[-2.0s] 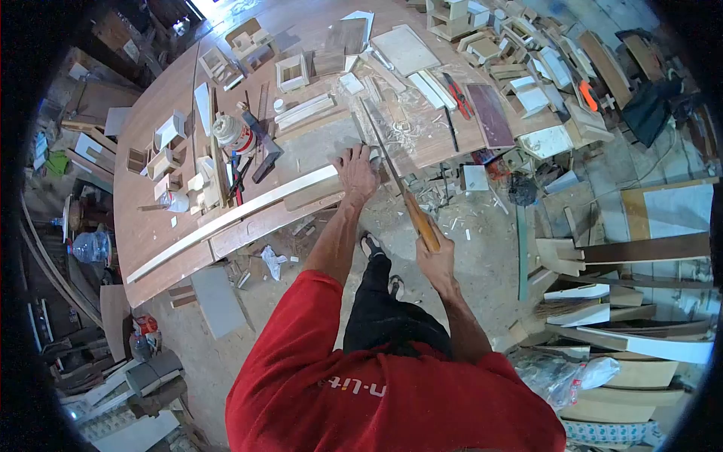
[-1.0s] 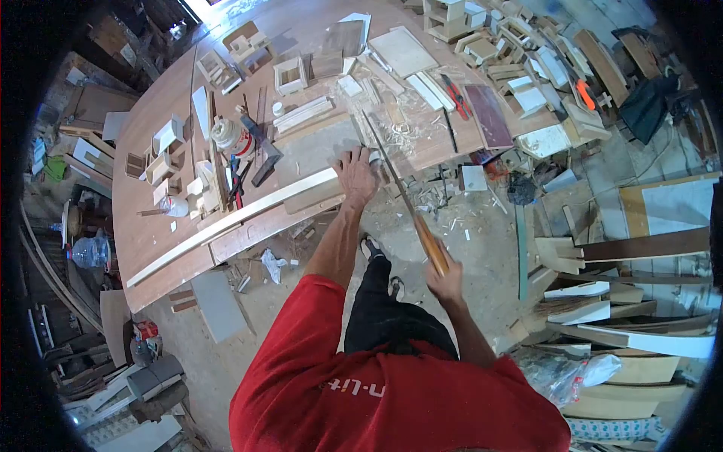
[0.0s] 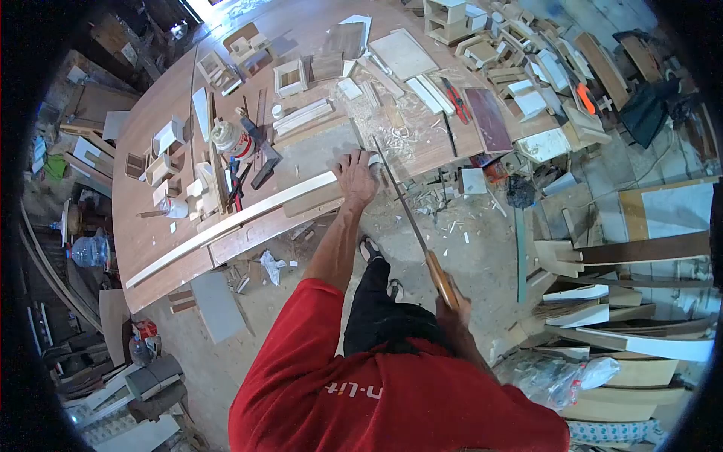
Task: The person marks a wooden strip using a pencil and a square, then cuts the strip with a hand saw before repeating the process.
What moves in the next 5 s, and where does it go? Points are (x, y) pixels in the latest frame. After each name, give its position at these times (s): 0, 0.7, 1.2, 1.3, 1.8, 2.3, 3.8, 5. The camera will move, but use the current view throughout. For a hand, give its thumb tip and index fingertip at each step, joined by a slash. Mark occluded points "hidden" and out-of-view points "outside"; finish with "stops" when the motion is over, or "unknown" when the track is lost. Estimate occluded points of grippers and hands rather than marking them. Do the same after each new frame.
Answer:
hand saw with wooden handle: (419, 235) (397, 184) (400, 187) (405, 201) (405, 202) (411, 215) (419, 238) (397, 185)
right hand: (437, 288)/(445, 265) (421, 245)/(427, 221) (420, 243)/(427, 220) (426, 262)/(432, 237) (428, 260)/(433, 235) (435, 274)/(441, 249) (442, 297)/(448, 271) (420, 240)/(425, 215)

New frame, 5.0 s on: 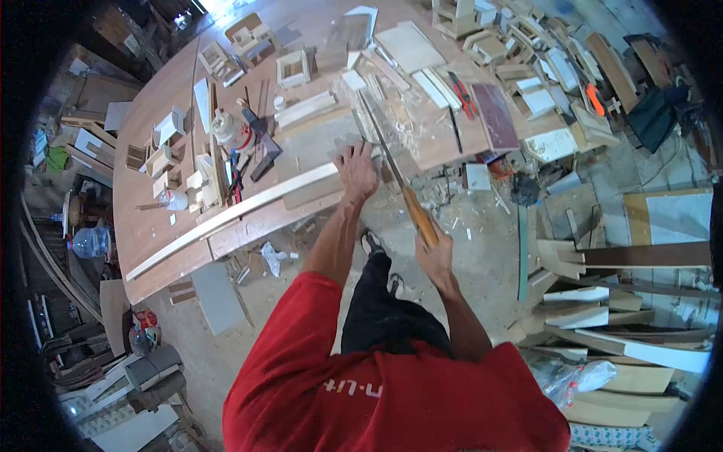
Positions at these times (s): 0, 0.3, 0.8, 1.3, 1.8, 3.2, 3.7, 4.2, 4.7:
hand saw with wooden handle: (400, 181) (409, 198) (408, 190) (406, 185) (405, 179) (409, 192) (405, 174) (416, 176) (425, 124)
right hand: (422, 238)/(427, 212) (433, 259)/(440, 236) (426, 249)/(432, 225) (426, 243)/(428, 220) (421, 238)/(426, 214) (423, 250)/(427, 224) (417, 239)/(429, 215) (425, 240)/(431, 220) (430, 195)/(440, 166)

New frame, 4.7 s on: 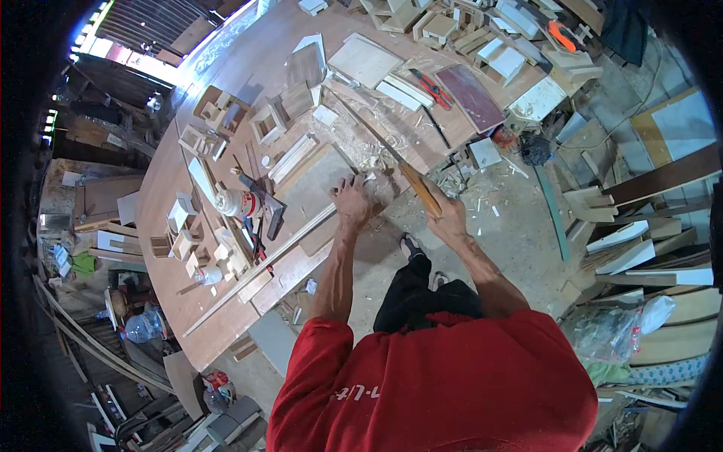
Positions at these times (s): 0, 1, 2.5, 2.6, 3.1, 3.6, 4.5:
hand saw with wooden handle: (390, 150) (366, 131) (359, 128) stops
long pale wooden strip: (271, 259) (275, 240) (272, 235) stops
wooden sanding block with maroon sandpaper: (469, 97) (469, 97) (447, 100) (427, 131) (378, 146) (418, 136) (385, 162)
left hand: (368, 193)/(362, 176) (367, 187)/(360, 171) (360, 175)/(354, 162) (363, 176)/(356, 163) (370, 168)/(364, 159) (368, 169)/(361, 155) (361, 175)/(359, 161)
right hand: (430, 204)/(428, 175) (402, 176)/(388, 145) (457, 122)/(461, 108) (437, 149)/(439, 145) (382, 154)/(385, 151) (450, 136)/(405, 144) (383, 153)/(380, 152)

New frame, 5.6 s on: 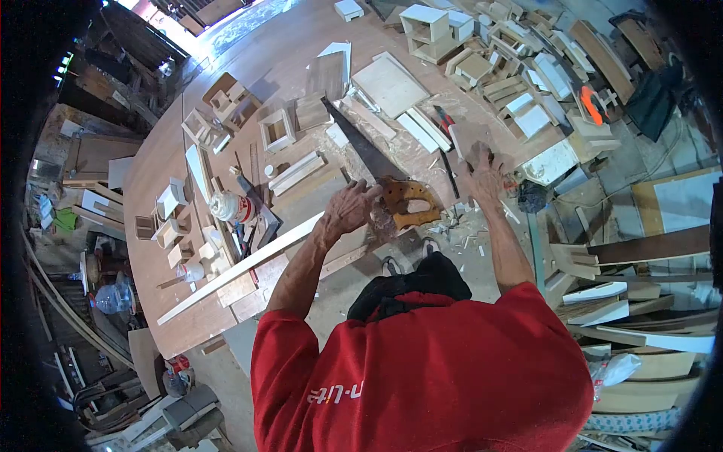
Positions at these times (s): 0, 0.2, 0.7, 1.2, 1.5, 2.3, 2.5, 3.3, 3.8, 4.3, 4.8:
long pale wooden strip: (267, 252) (270, 249) (273, 250) (266, 253) (263, 255) (269, 268) (272, 270) (264, 268) (264, 268) (264, 268) (271, 263)
black pencil: (450, 174) (450, 174) (447, 163) (446, 168) (445, 169) (447, 148) (414, 160) (382, 199) (386, 199) (386, 206) (407, 210)
left hand: (367, 207)/(379, 191) (369, 209)/(379, 194) (379, 202)/(372, 189) (377, 200)/(374, 181) (342, 218)/(336, 193) (329, 247)/(326, 228) (348, 259)/(331, 230) (228, 267)/(215, 270) (229, 275)/(215, 274) (224, 274)/(211, 273) (344, 236)/(336, 217)
right hand: (461, 162)/(483, 143) (460, 157)/(485, 142) (452, 176)/(461, 164) (452, 184)/(456, 174) (452, 187)/(454, 174) (448, 167)/(454, 161) (419, 174)/(424, 169) (386, 211)/(389, 204) (387, 211)/(390, 206) (388, 219)/(391, 215) (402, 218)/(410, 208)

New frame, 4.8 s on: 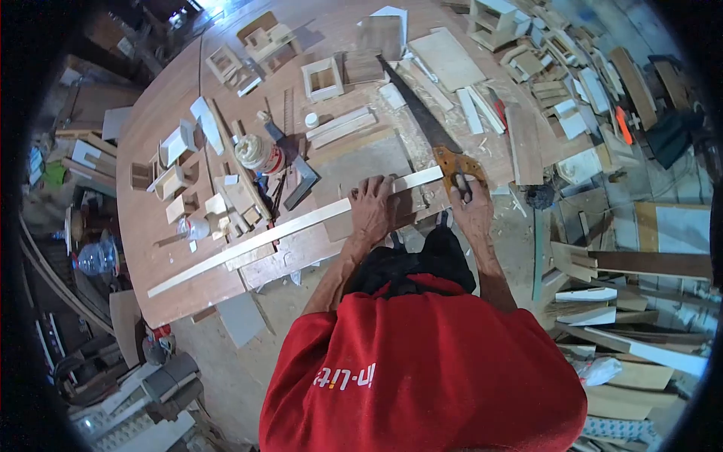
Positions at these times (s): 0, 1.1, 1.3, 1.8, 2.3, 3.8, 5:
black pencil: (461, 184) (469, 163) (470, 170) (471, 189) (435, 200) (433, 174) (417, 183)
metal try square: (297, 162) (294, 157) (296, 160) (300, 161) (396, 168) (390, 153) (389, 150)
left hand: (396, 201)/(391, 179) (306, 190)/(287, 170) (305, 198)/(296, 174) (314, 201)/(309, 185) (396, 221)/(398, 204) (401, 204)/(399, 178) (403, 205)/(398, 177)
right hand: (457, 191)/(465, 182) (461, 167)/(471, 168) (466, 175)/(468, 176) (463, 193)/(465, 199) (428, 206)/(427, 211) (420, 183)/(420, 191) (413, 193)/(414, 186)

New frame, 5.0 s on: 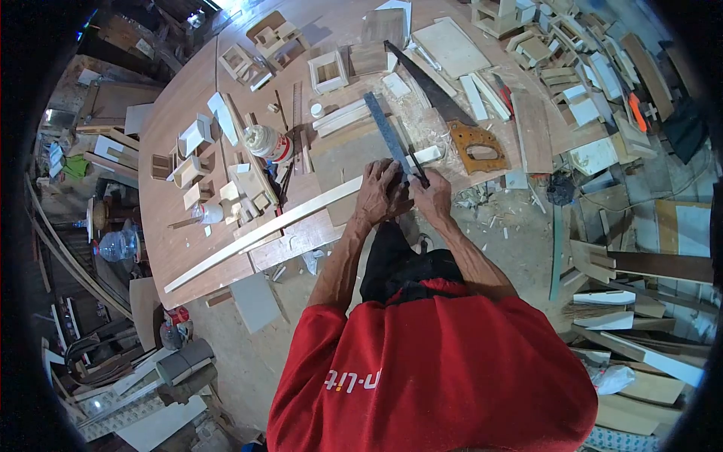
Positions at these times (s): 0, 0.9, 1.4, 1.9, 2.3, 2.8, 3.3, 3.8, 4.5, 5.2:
black pencil: (418, 168) (416, 170) (414, 170) (410, 174) (409, 175) (409, 173) (425, 171) (427, 171) (408, 166) (400, 168)
right hand: (413, 178)/(415, 172) (411, 179)/(412, 172) (410, 178)/(411, 172) (406, 179)/(409, 173) (404, 183)/(408, 173) (404, 181)/(408, 171) (431, 179)/(427, 164) (431, 178)/(428, 164) (405, 174)/(408, 167) (400, 177)/(404, 166)

